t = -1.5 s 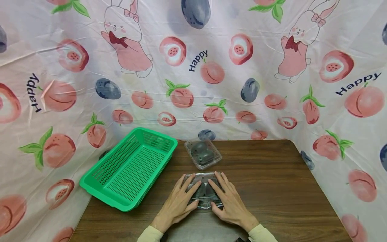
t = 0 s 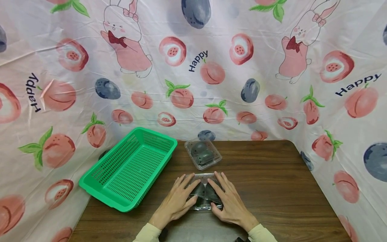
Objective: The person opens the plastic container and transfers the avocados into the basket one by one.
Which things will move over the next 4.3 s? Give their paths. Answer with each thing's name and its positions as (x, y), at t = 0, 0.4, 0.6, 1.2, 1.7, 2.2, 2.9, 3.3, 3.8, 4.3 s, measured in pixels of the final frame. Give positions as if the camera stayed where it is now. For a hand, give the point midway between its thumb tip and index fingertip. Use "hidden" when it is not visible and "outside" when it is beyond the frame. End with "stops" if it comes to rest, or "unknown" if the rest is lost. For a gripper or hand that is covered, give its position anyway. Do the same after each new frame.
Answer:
left hand: (192, 186) (192, 187) (192, 188) (192, 188) (189, 186) (186, 184) (186, 176) (187, 171) (188, 162) (189, 155)
right hand: (203, 190) (203, 190) (204, 189) (206, 186) (210, 182) (215, 183) (211, 191) stops

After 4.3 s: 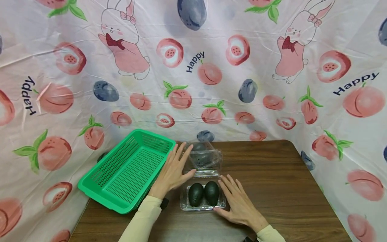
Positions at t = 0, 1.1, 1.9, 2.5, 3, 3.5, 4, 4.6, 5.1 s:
left hand: (187, 157) (186, 152) (184, 166) (191, 182) (197, 191) stops

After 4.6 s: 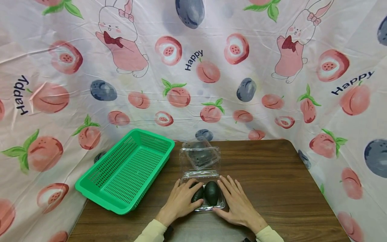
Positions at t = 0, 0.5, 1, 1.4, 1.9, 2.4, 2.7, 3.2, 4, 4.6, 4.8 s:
dark green avocado: (197, 194) (197, 193) (196, 192) (194, 190) (192, 184) (189, 180) (185, 177) (173, 168) (157, 153) (151, 148) (150, 147)
left hand: (196, 190) (196, 188) (195, 188) (193, 185) (192, 181) (190, 177) (186, 174) (175, 165) (157, 151) (151, 147) (149, 145)

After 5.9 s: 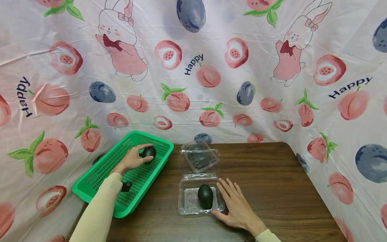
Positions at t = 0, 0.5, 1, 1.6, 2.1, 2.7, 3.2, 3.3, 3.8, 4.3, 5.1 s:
left hand: (147, 150) (149, 154) (151, 156) (151, 155) (151, 154) (150, 150) (147, 147) (148, 146) (148, 144) (150, 145) (157, 151)

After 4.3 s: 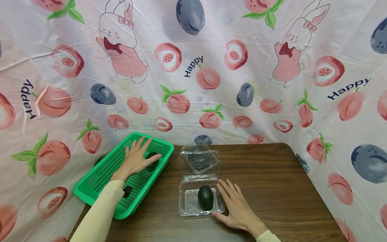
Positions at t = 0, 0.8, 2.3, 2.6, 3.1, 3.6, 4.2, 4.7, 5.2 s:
left hand: (150, 146) (157, 152) (196, 186) (201, 189) (203, 190) (205, 191) stops

